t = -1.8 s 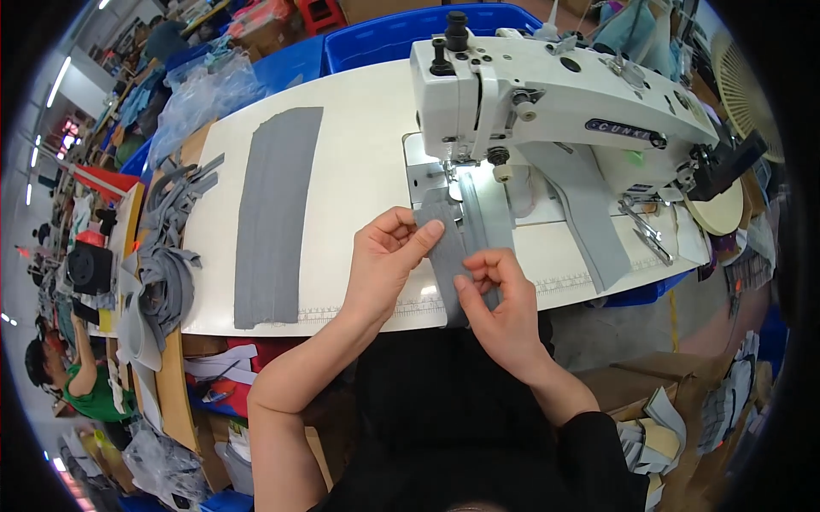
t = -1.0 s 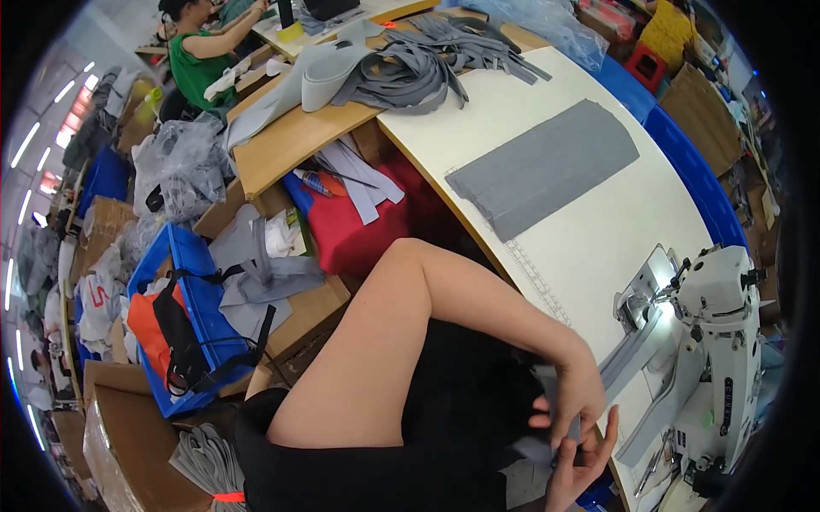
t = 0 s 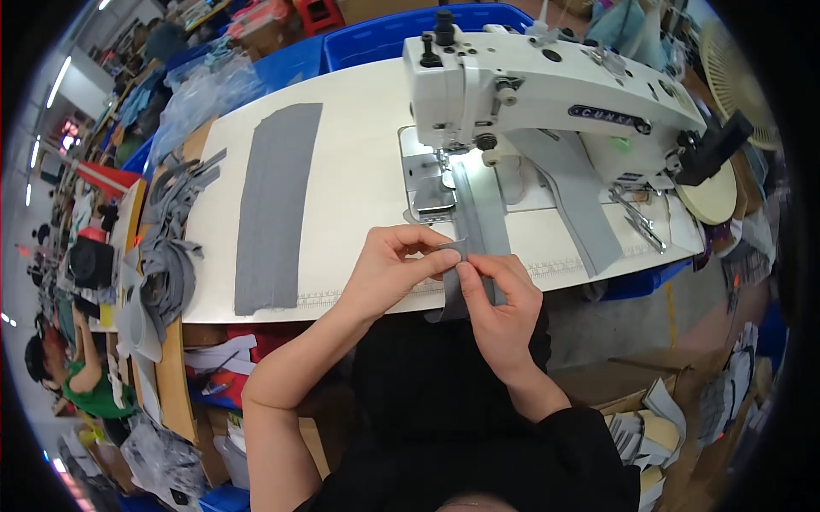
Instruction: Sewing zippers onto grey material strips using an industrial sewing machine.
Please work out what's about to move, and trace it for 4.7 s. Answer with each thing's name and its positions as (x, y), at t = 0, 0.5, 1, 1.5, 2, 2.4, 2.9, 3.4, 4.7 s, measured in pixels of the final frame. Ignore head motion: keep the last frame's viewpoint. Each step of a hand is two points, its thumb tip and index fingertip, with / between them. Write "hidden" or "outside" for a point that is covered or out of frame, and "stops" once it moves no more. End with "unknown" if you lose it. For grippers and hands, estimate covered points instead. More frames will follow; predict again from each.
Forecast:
narrow dark grey fabric strip: (454, 275) (452, 269) (459, 267) (455, 268) (458, 265) (456, 260) (451, 265) (444, 262) (451, 264)
grey zipper sewn to a light grey strip: (484, 224) (484, 224) (484, 224) (484, 224) (484, 224) (483, 280) (488, 272) stops
left hand: (453, 256)/(457, 250) (443, 218)/(447, 215) (431, 215)/(434, 202) (434, 222)/(442, 201) (437, 231)/(442, 197) (433, 214)/(439, 194) (432, 185)/(431, 183) (431, 178)/(425, 180) (436, 214)/(434, 196)
right hand: (462, 268)/(469, 259) (459, 257)/(462, 254) (458, 226)/(465, 221) (451, 217)/(463, 208) (458, 206)/(468, 210) (463, 209)/(463, 189) (468, 223)/(454, 200) (470, 225)/(451, 196) (470, 223)/(459, 206)

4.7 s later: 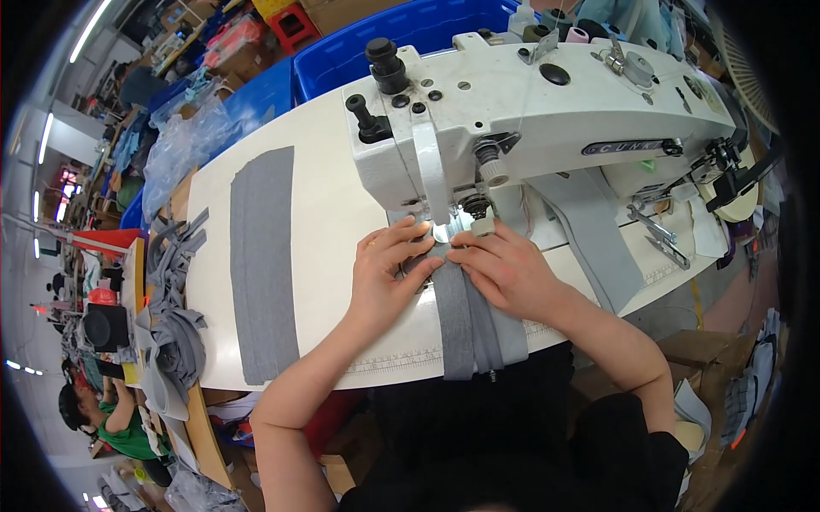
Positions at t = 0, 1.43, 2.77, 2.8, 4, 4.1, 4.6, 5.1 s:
narrow dark grey fabric strip: (455, 320) (408, 357) (456, 369) (456, 369) (455, 333) (460, 328) (447, 328) (445, 324)
grey zipper sewn to a light grey strip: (496, 333) (484, 307) (495, 345) (495, 345) (488, 349) stops
left hand: (434, 263)/(429, 243) (394, 326)/(409, 338) (499, 439)/(493, 403) (499, 440)/(493, 401) (439, 352)/(440, 326) (442, 356)/(446, 325) (426, 360)/(454, 339) (432, 364)/(454, 342)
right hand: (473, 271)/(457, 255) (474, 387)/(485, 384) (493, 459)/(503, 459) (493, 460)/(506, 459) (491, 472)/(483, 469) stops

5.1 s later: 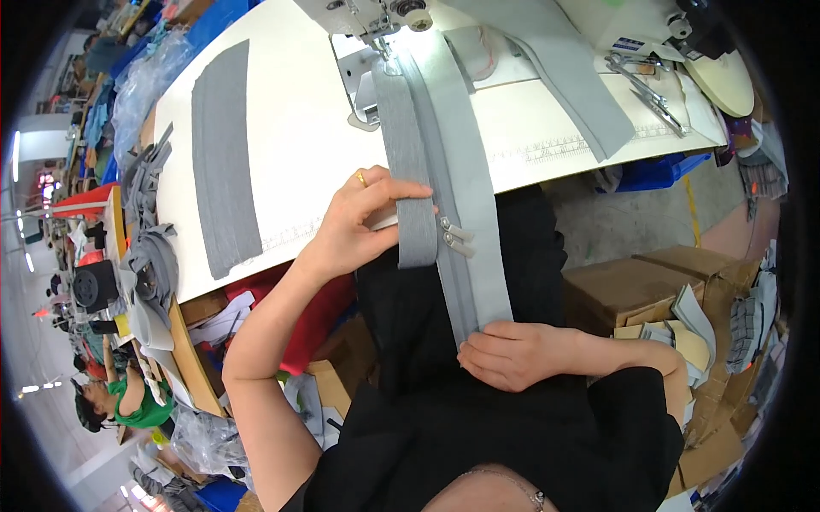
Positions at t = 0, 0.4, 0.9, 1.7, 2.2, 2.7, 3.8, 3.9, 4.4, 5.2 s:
narrow dark grey fabric strip: (410, 173) (404, 171) (414, 162) (413, 160) (407, 158) (405, 144) (412, 127) (409, 127) (409, 115) (406, 108)
grey zipper sewn to a light grey strip: (461, 205) (456, 194) (460, 180) (458, 175) (451, 157) (442, 131) (442, 106) (441, 103) (438, 96) (437, 91)
left hand: (401, 224)/(421, 190) (373, 142)/(371, 99) (383, 117)/(388, 98) (390, 114)/(395, 96) (382, 116)/(393, 90) (389, 117)/(397, 88) (389, 117)/(401, 94) (388, 116)/(399, 92) (385, 121)/(400, 92) (385, 122)/(401, 89)
right hand: (482, 364)/(471, 356) (477, 358)/(466, 351) (477, 350)/(466, 344) (474, 341)/(462, 334) (464, 320)/(455, 313) (447, 282)/(441, 271) (443, 212)/(430, 200) (442, 208)/(430, 194) (434, 182)/(425, 170) (432, 153)/(423, 146)

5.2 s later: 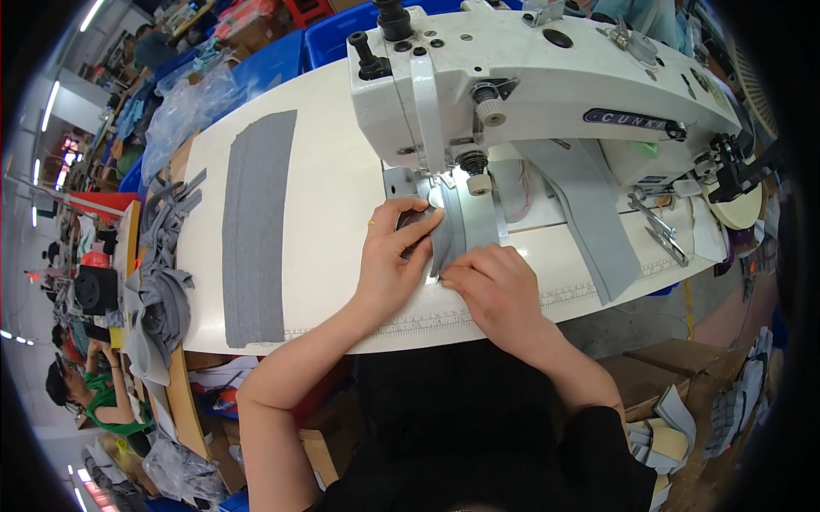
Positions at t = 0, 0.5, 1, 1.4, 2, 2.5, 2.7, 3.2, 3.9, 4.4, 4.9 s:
narrow dark grey fabric strip: (441, 230) (441, 217) (441, 193) hidden hidden hidden (365, 82) stops
grey zipper sewn to a light grey strip: (471, 215) (469, 205) (468, 201) hidden hidden hidden (355, 65) stops
wide light grey fabric strip: (597, 221) (597, 221) (597, 221) (582, 178) (501, 263) (461, 317) (473, 330) (489, 305) (464, 320) (432, 347) (413, 406)
grey zipper: hidden hidden hidden hidden hidden hidden hidden (185, 274) (189, 278) (364, 236) (386, 306)
left hand: (419, 241)/(441, 214) (429, 242)/(437, 220) (434, 239)/(432, 217) (434, 240)/(431, 221) (497, 278)/(507, 271) (489, 276)/(483, 261) (499, 276)/(482, 246) (192, 266)/(185, 273) (225, 226)/(225, 219) (409, 362)/(409, 358) (377, 239)/(407, 257)
right hand: (459, 284)/(452, 278) (474, 263)/(462, 250) (485, 260)/(473, 246) (583, 210)/(589, 191) (503, 337)/(514, 334) (482, 304)/(502, 292) (493, 255)/(504, 246) (511, 223)/(517, 228) (485, 255)/(490, 264) (445, 274)/(432, 294) (436, 394)/(441, 399)

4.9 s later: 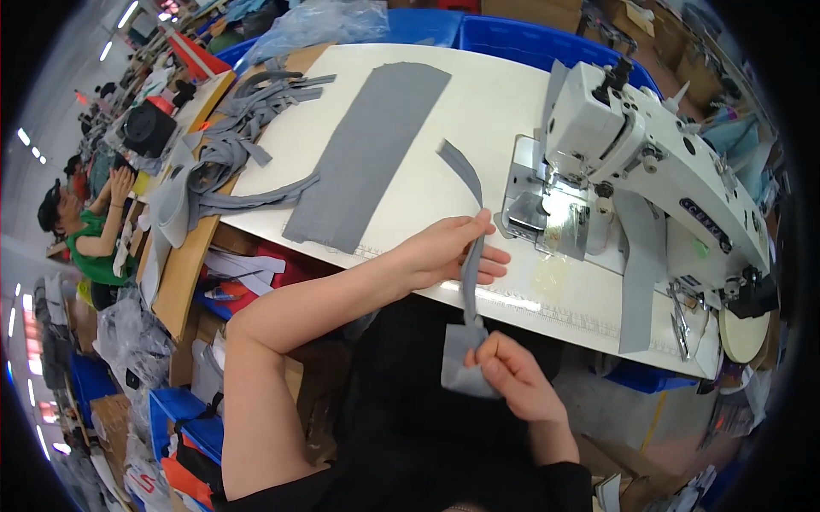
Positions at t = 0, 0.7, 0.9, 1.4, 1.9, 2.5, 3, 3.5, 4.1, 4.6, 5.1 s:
wide light grey fabric strip: (465, 362) (558, 317) (553, 316) (549, 360) (586, 357) (586, 337) (576, 322) (567, 309) (563, 300) stops
grey zipper: (471, 269) (549, 341) (541, 333) (570, 315) (552, 328) (550, 312) (543, 304) (542, 298) stops
left hand: (488, 212)/(495, 242) (529, 336)/(522, 328) (522, 337)/(517, 333) (547, 320)/(543, 313) (561, 294)/(566, 282) (566, 270)/(569, 257) (562, 257)/(562, 250) (525, 254)/(527, 244) (526, 271)/(533, 265) (521, 288)/(536, 273) (521, 287)/(540, 270)
right hand: (484, 362)/(481, 370) (582, 315)/(581, 315) (585, 316)/(585, 315) (577, 317)/(582, 309) (597, 298)/(613, 293) (590, 280)/(604, 283) (587, 261)/(597, 258) (567, 238)/(576, 248) (552, 213)/(562, 217) stops

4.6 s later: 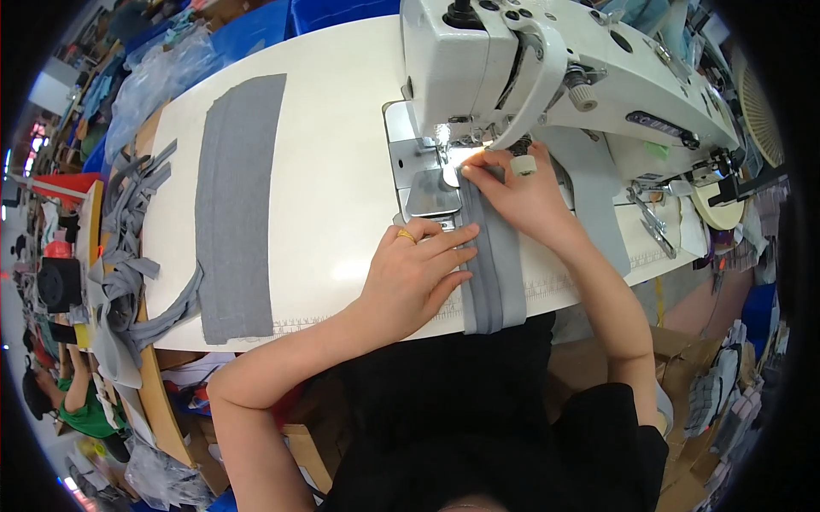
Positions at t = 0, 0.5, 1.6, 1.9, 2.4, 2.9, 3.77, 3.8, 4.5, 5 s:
wide light grey fabric strip: (510, 275) (510, 275) (510, 275) (509, 275) (510, 275) (511, 280) (518, 268) (514, 266) (517, 226) (517, 226)
grey zipper: (483, 275) (483, 277) (483, 276) (481, 277) (482, 277) (483, 281) (494, 269) (490, 268) (501, 238) (501, 238)
left hand: (460, 279)/(470, 256) (460, 278)/(473, 252) (461, 283)/(470, 257) (459, 279)/(469, 258) (457, 277)/(466, 262) (461, 273)/(467, 258) (401, 256)/(403, 242) (354, 233)/(355, 222) (162, 319)/(156, 323) (176, 351)/(181, 355)
right hand: (471, 171)/(476, 172) (466, 170)/(478, 172) (479, 183)/(485, 169) (470, 174)/(492, 169) (465, 179)/(484, 171) (461, 174)/(480, 164) (484, 187)/(486, 151) (492, 191)/(494, 154) (585, 216)/(586, 183) (593, 228)/(597, 198)

